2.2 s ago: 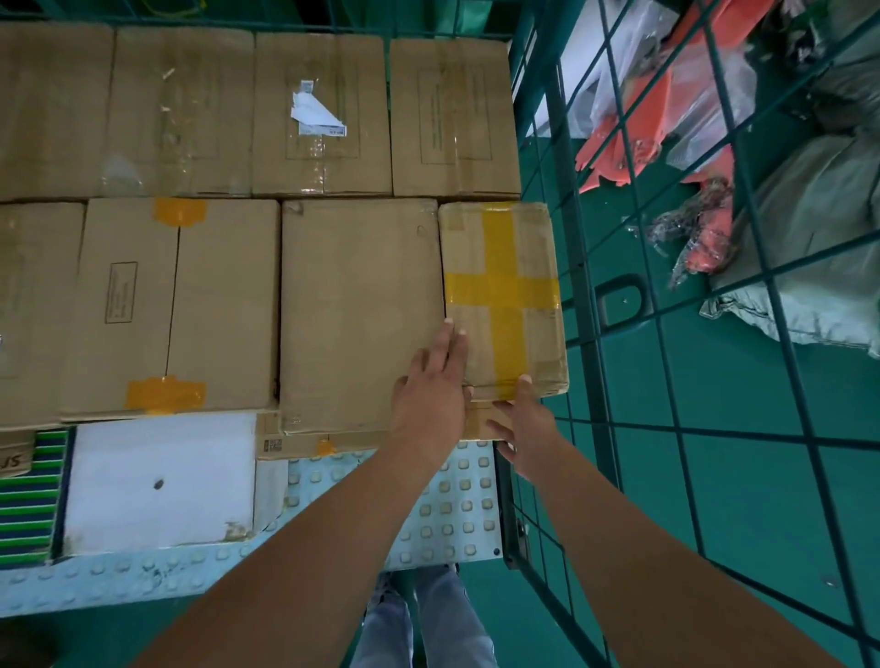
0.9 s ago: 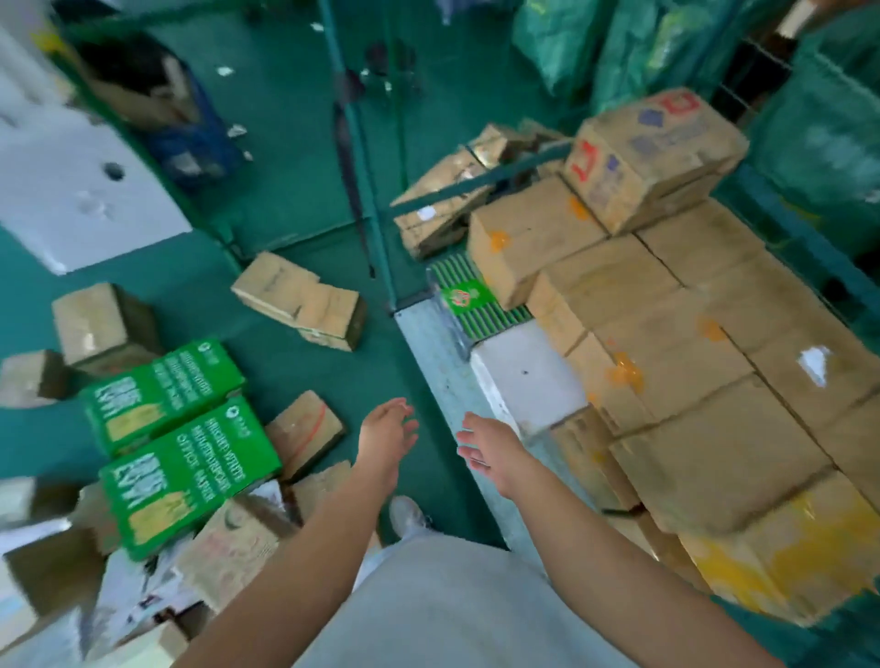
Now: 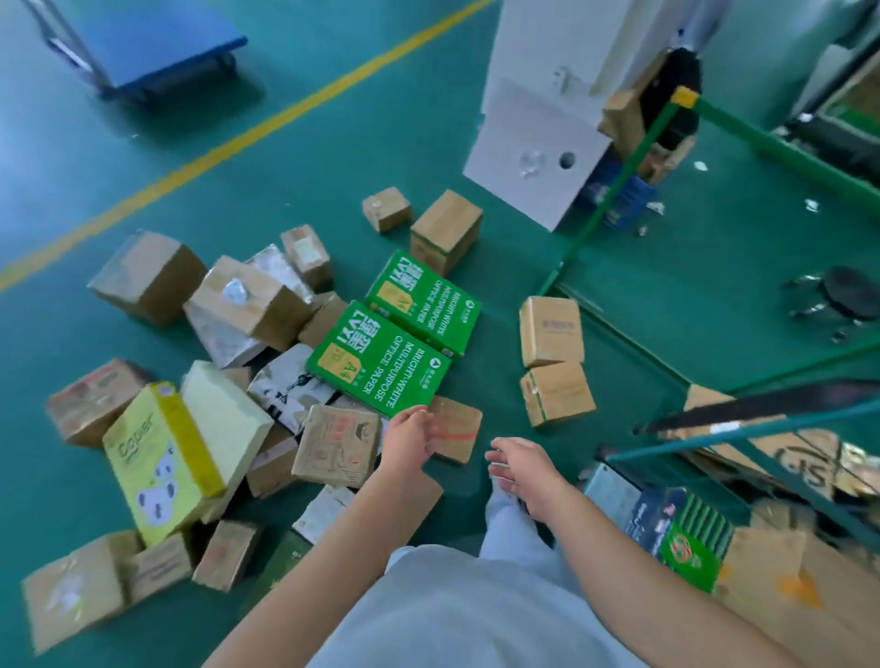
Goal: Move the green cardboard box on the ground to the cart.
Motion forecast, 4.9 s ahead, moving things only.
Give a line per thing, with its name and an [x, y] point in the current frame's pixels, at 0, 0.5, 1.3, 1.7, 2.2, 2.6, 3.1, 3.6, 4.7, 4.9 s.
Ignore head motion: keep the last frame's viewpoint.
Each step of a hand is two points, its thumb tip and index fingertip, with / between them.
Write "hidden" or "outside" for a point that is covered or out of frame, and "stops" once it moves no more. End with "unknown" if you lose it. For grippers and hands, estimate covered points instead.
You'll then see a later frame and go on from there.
green A4 office paper box: [380, 364] [380, 364] [380, 364] [380, 364] [383, 366] [398, 359] [431, 337] [422, 370] outside outside
left hand: [427, 424]/[429, 413] [434, 358]/[431, 353] [430, 379]/[429, 385] [423, 405]/[422, 408] [414, 414]/[407, 427] [405, 408]/[409, 429] [414, 376]/[418, 410] [467, 442]/[463, 475] outside outside
right hand: [495, 443]/[490, 448] [503, 331]/[499, 337] [491, 343]/[491, 350] [468, 359]/[468, 364] [437, 364]/[443, 354] [442, 347]/[457, 355] [480, 316]/[492, 326] [475, 312]/[482, 323] outside outside

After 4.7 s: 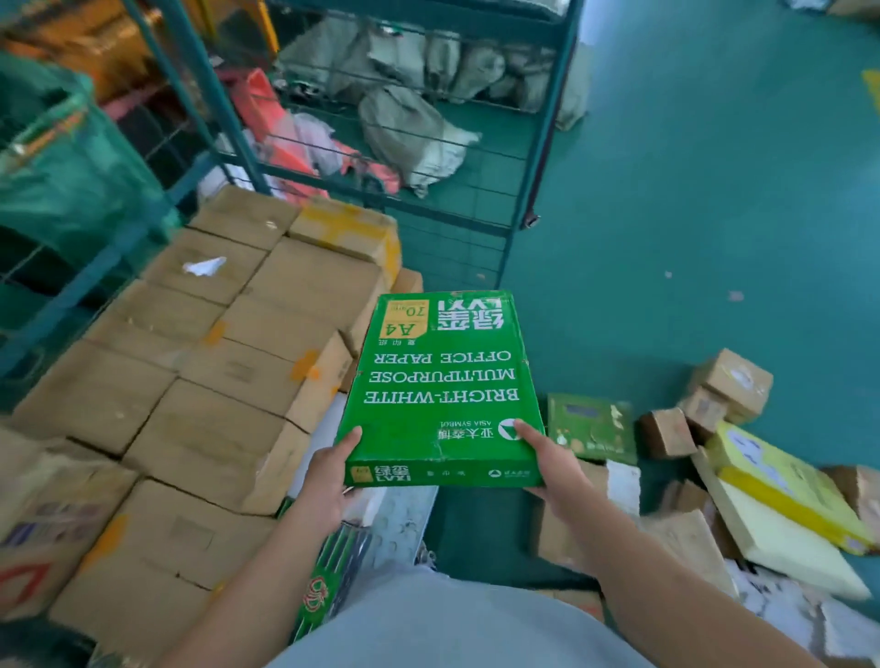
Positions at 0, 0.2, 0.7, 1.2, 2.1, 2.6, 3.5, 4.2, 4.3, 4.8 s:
green A4 office paper box: [443, 383] [376, 358] [278, 355] [248, 358] [129, 366] [121, 371] [139, 338] [132, 352] stops
left hand: [364, 436]/[366, 448] [310, 426]/[309, 443] [235, 442]/[246, 463] [245, 430]/[261, 457] [119, 449]/[148, 456] [124, 451]/[130, 463] [178, 306]/[200, 320] [142, 389]/[157, 398] [148, 386]/[160, 395] [203, 316]/[204, 329]
right hand: [508, 427]/[514, 447] [448, 388]/[456, 405] [349, 343]/[364, 359] [310, 311]/[326, 323] [190, 313]/[209, 329] [185, 328]/[198, 338] [189, 264]/[212, 265] [205, 306]/[202, 298] [209, 304]/[203, 296] [236, 289]/[235, 292]

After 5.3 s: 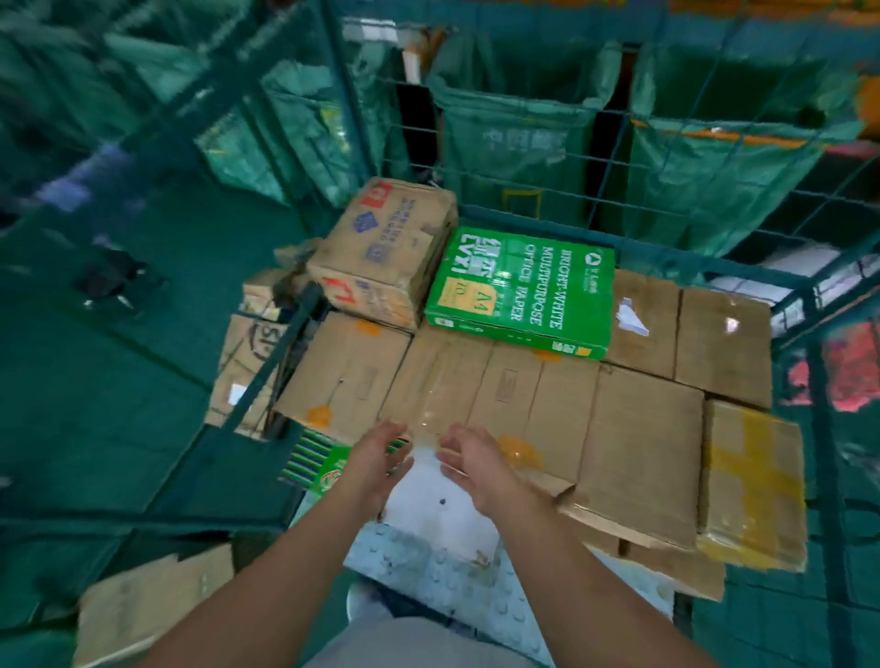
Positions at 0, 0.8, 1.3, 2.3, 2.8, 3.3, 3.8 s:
left hand: [404, 428]/[408, 426] outside outside outside outside outside outside
right hand: [448, 434]/[444, 437] [66, 667]/outside outside outside outside outside outside

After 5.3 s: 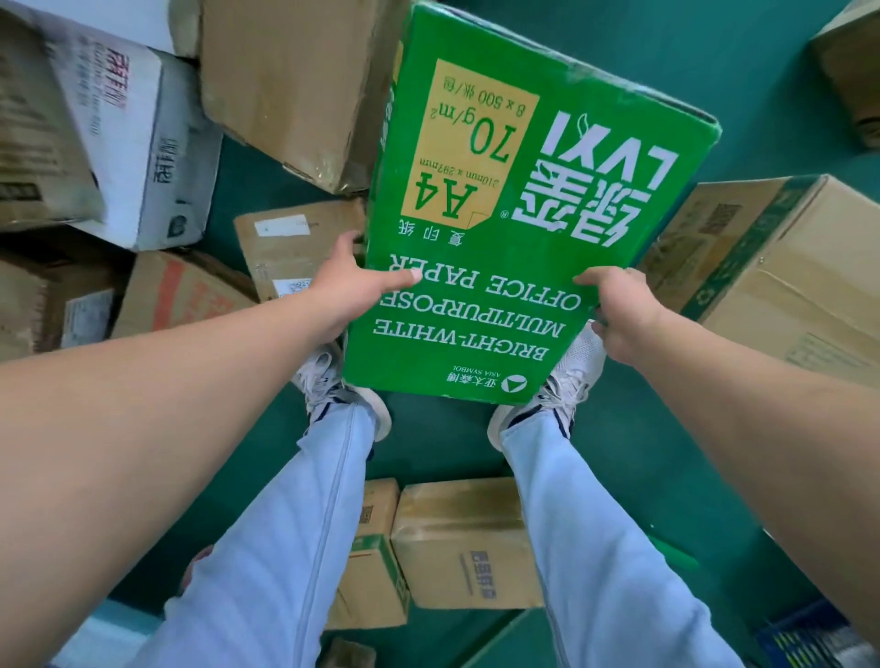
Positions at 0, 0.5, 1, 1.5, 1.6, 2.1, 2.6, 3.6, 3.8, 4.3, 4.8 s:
green A4 office paper box: [516, 213] [347, 294] hidden hidden hidden hidden hidden outside outside outside outside
left hand: [420, 272]/[359, 233] outside/[96, 298] unknown
right hand: [571, 280]/[608, 272] [600, 195]/[676, 165] unknown

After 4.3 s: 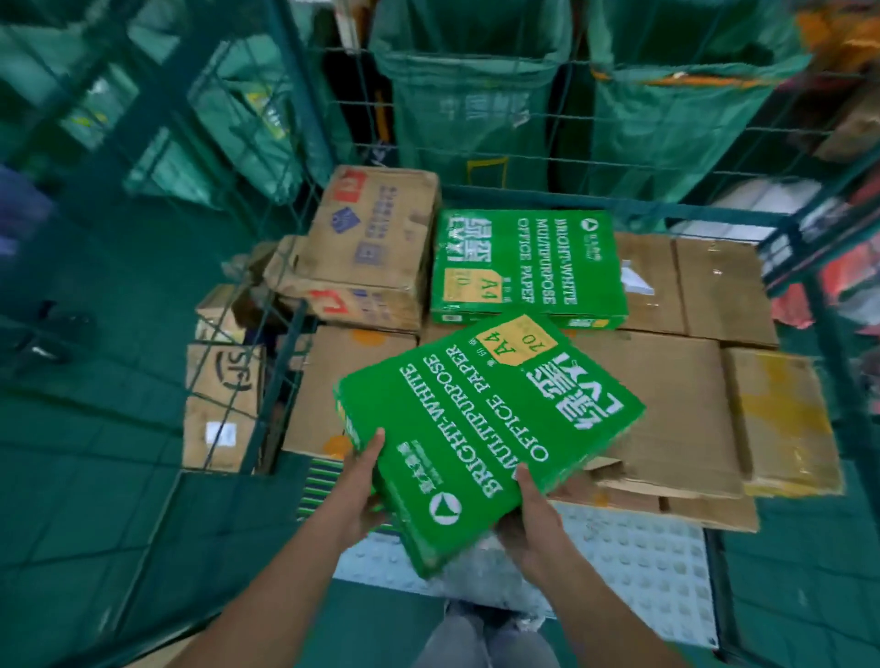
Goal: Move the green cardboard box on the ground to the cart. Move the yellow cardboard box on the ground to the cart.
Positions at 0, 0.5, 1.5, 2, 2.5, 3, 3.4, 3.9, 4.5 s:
green A4 office paper box: [484, 424] [392, 397] [396, 384] [396, 381] [396, 381] [396, 381] hidden hidden hidden
left hand: [387, 433]/[374, 447] [295, 398]/[263, 388] [344, 455]/[322, 440] [372, 539]/[358, 519] outside outside outside outside outside
right hand: [511, 474]/[491, 488] [493, 460]/[503, 468] [460, 449]/[488, 421] [449, 514]/[464, 488] outside outside outside outside outside

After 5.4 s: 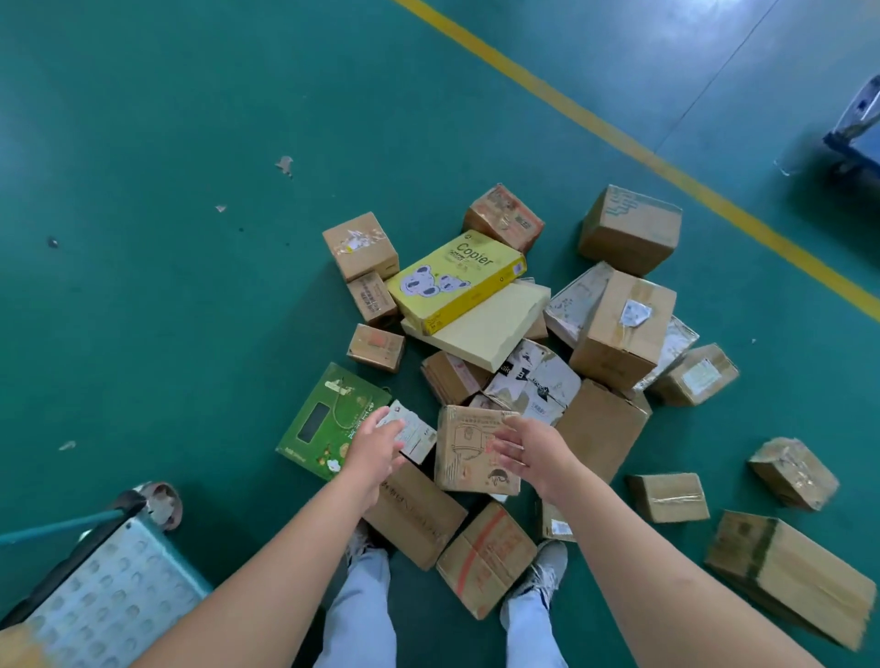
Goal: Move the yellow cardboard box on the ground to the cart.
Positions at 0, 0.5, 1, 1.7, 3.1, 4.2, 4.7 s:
flat pale yellow cardboard box: [488, 325] [488, 325] [487, 326] [488, 344] outside outside outside
left hand: [399, 421]/[392, 407] [437, 395]/[430, 392] [444, 376]/[439, 373] [416, 394]/[412, 392] outside outside outside
right hand: [506, 423]/[499, 426] [501, 400]/[499, 403] [488, 358]/[494, 367] [512, 356]/[520, 369] outside outside outside

